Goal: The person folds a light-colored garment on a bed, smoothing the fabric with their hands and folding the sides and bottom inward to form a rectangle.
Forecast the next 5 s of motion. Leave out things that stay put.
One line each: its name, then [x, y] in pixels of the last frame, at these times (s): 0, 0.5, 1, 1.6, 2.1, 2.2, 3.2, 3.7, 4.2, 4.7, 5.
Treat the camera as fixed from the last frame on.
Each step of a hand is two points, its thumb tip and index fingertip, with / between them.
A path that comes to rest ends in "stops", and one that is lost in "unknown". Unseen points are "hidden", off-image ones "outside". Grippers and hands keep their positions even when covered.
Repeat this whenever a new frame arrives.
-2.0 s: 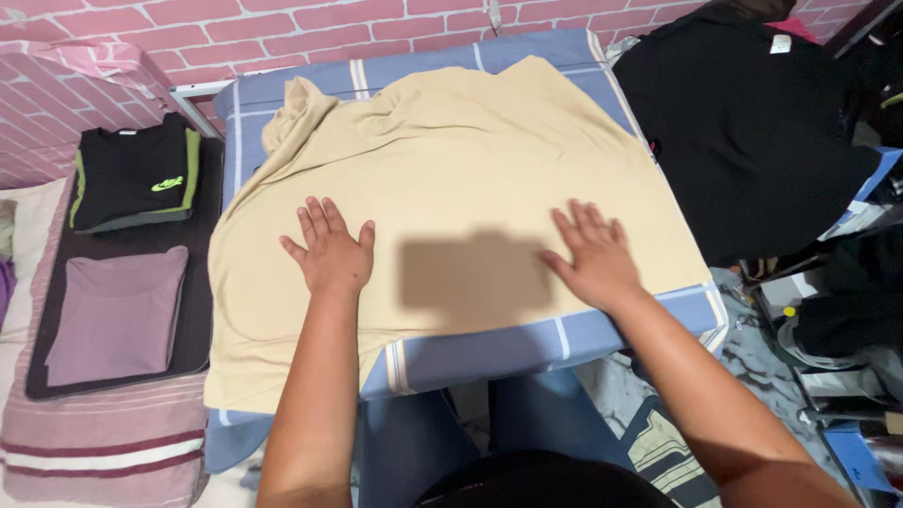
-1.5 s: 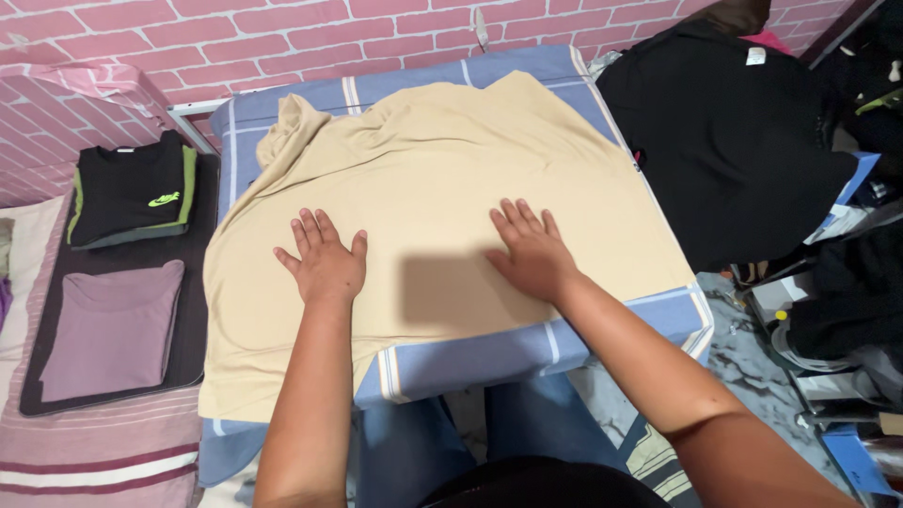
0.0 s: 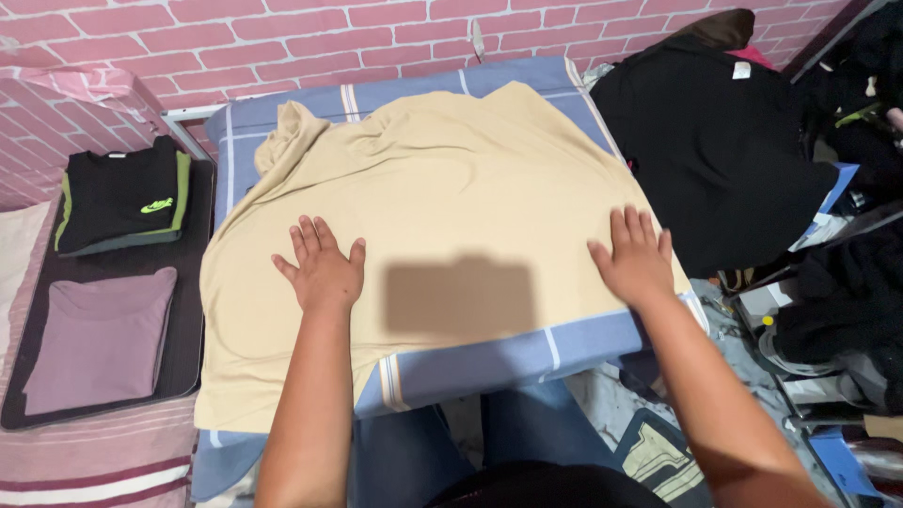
left hand: [359, 243]/[314, 219] [358, 245]/[314, 222] [403, 325]/[393, 277] [383, 281]/[359, 240] [278, 392]/[251, 352] [274, 407]/[244, 367] [317, 450]/[302, 418] [308, 431]/[271, 400] [230, 425]/[221, 415] [215, 420]/[224, 375] [207, 385]/[229, 354]
right hand: [591, 244]/[617, 210] [576, 202]/[608, 172] [568, 295]/[580, 249] [513, 247]/[519, 209] [577, 290]/[581, 247] [538, 300]/[534, 254] [367, 440]/[307, 394] [327, 409]/[282, 397] [445, 412]/[416, 373] [649, 305]/[638, 292] [672, 288]/[653, 278]

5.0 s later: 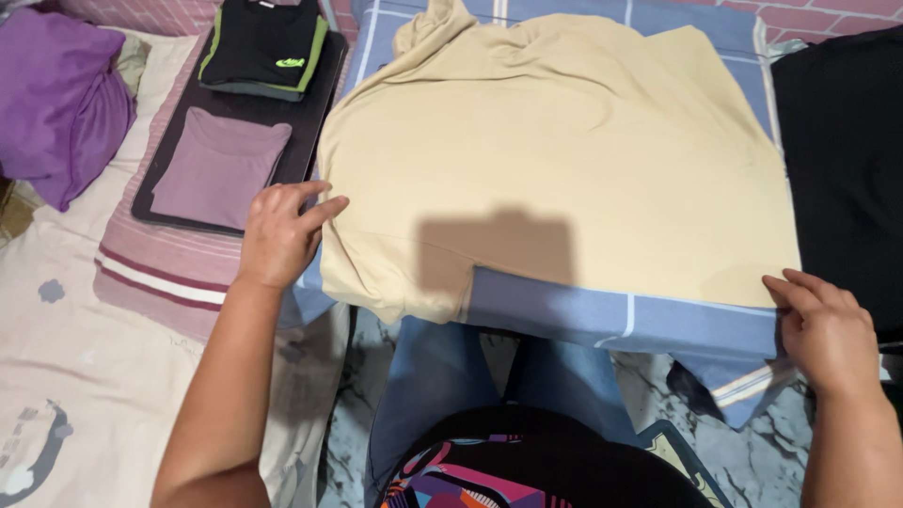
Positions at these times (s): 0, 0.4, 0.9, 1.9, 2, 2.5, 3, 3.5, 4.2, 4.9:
beige T-shirt: [550, 164] [550, 157] [553, 163] [557, 173] [551, 154] [540, 154] [546, 158] [533, 163] [553, 150] [564, 145]
left hand: [315, 226]/[342, 205] [315, 194]/[337, 187] [308, 190]/[324, 185] [308, 178]/[318, 175] [332, 142]/[338, 138] [333, 194]/[338, 162] [324, 201]/[361, 176] [309, 204]/[337, 174] [335, 155]/[339, 144] [337, 148]/[338, 141]
right hand: [794, 304]/[776, 286] [794, 286]/[791, 285] [805, 279]/[801, 275] [870, 268]/[860, 271] [853, 192]/[842, 187] [723, 225]/[760, 202] [443, 324]/[406, 302] [416, 299]/[404, 288] [462, 167]/[455, 160] [477, 98]/[471, 96]

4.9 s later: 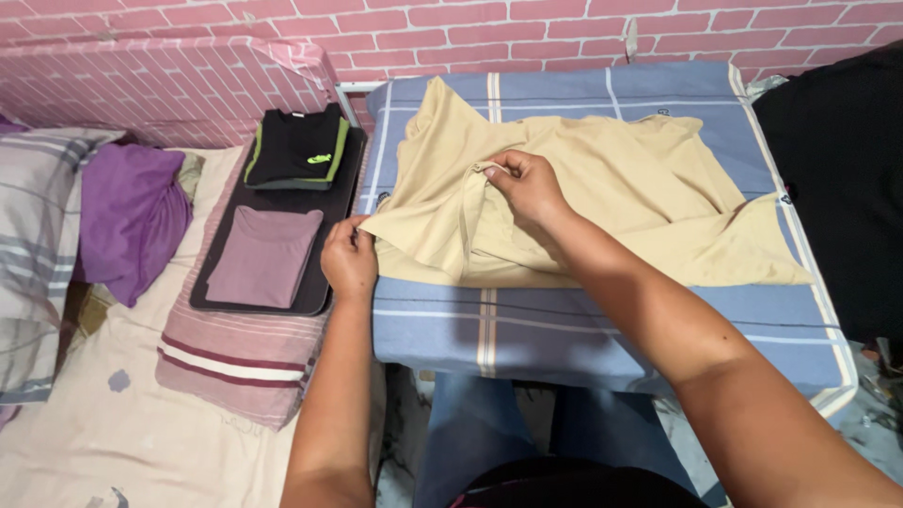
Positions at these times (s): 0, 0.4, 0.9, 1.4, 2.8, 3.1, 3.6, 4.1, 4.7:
beige T-shirt: [571, 200] [569, 200] [558, 204] [565, 203] [562, 194] [560, 200] [561, 177] [572, 158] [569, 173]
left hand: [366, 226]/[367, 219] [368, 227]/[364, 218] [372, 223]/[367, 219] [369, 222]/[364, 223] [446, 91]/[411, 91] [451, 97]/[421, 114] [417, 49]/[431, 51] [410, 53]/[406, 15] [418, 69]/[420, 30]
right hand: [486, 170]/[481, 169] [478, 150]/[478, 150] [548, 131]/[541, 124] [649, 126]/[660, 108] [728, 87]/[758, 75] [704, 98]/[726, 92] [791, 62]/[789, 69] [813, 20]/outside [766, 59]/[775, 31]

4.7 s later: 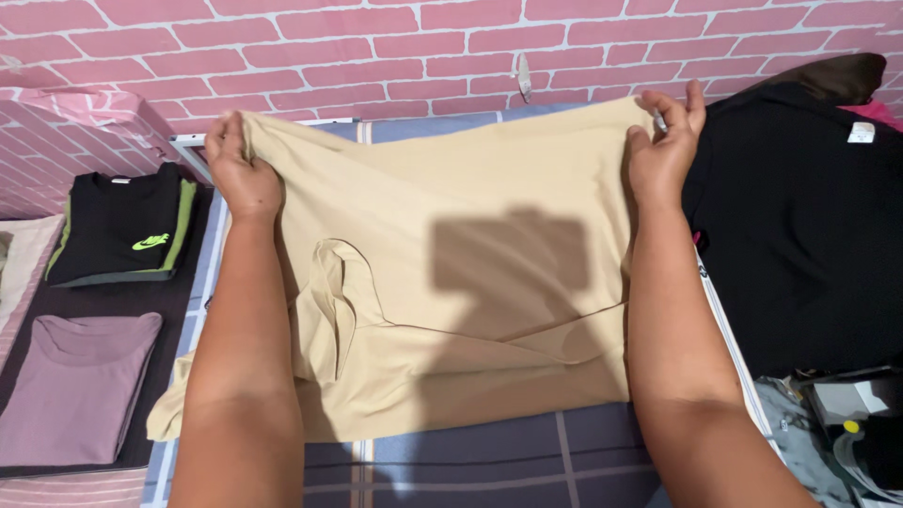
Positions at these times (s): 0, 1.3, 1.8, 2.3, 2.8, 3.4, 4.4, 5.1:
beige T-shirt: [449, 271] [458, 294] [450, 295] [452, 291] [440, 287] [435, 295] [444, 296] [446, 305]
left hand: [250, 162]/[243, 117] [260, 274]/[233, 283] [243, 305]/[214, 315] [219, 277]/[198, 270] [241, 260]/[223, 252] [212, 246]/[212, 253] [236, 278]/[204, 245] [252, 303]/[167, 268]
right hand: [636, 135]/[640, 108] [609, 252]/[642, 244] [633, 240]/[615, 233] [623, 253]/[611, 248] [613, 226]/[607, 232] [611, 250]/[614, 236] [664, 239]/[671, 235] [639, 294]/[660, 308]

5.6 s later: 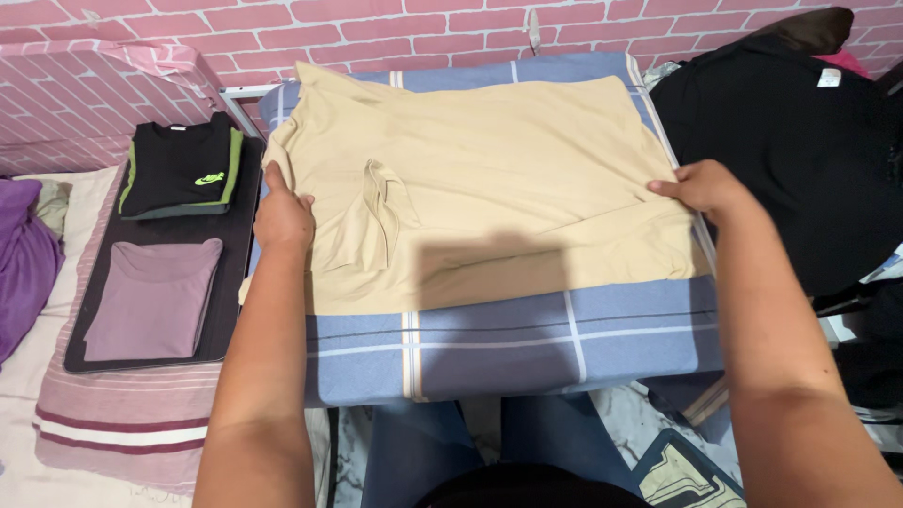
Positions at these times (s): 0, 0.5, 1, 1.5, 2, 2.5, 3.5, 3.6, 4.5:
beige T-shirt: [468, 192] [474, 192] [463, 190] [464, 190] [463, 186] [463, 182] [458, 177] [452, 182] [470, 223]
left hand: [306, 200]/[266, 166] [311, 200]/[271, 165] [296, 188]/[277, 170] [294, 189]/[289, 177] [290, 181]/[303, 181] [289, 174]/[299, 165] [315, 174]/[300, 162] [342, 193]/[313, 170] [316, 392]/[322, 385]
right hand: [650, 190]/[667, 194] [653, 188]/[678, 191] [625, 105]/[638, 108] [642, 81]/[652, 80] [622, 51]/[639, 42] [652, 48]/[648, 51] [656, 173]/[659, 139] [657, 200]/[661, 157] [737, 368]/[727, 361]

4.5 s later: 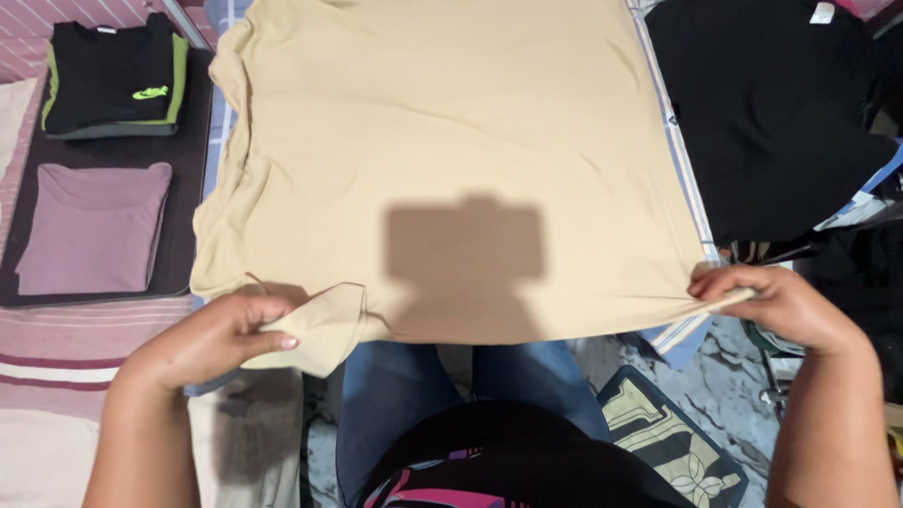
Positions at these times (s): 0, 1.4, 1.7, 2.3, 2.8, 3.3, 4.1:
beige T-shirt: [449, 162] [440, 169] [428, 166] [435, 162] [430, 154] [440, 156] [440, 156]
left hand: [293, 343]/[299, 335] [217, 155]/[195, 157] [180, 137]/[177, 145] [230, 96]/[207, 84] [194, 93]/[180, 65] [257, 83]/[215, 45] [278, 166]/[240, 124]
right hand: [711, 305]/[703, 299] [635, 109]/[654, 107] [656, 97]/[662, 101] [627, 51]/[638, 61] [643, 37]/[649, 45] [590, 64]/[623, 30] [632, 150]/[658, 116]

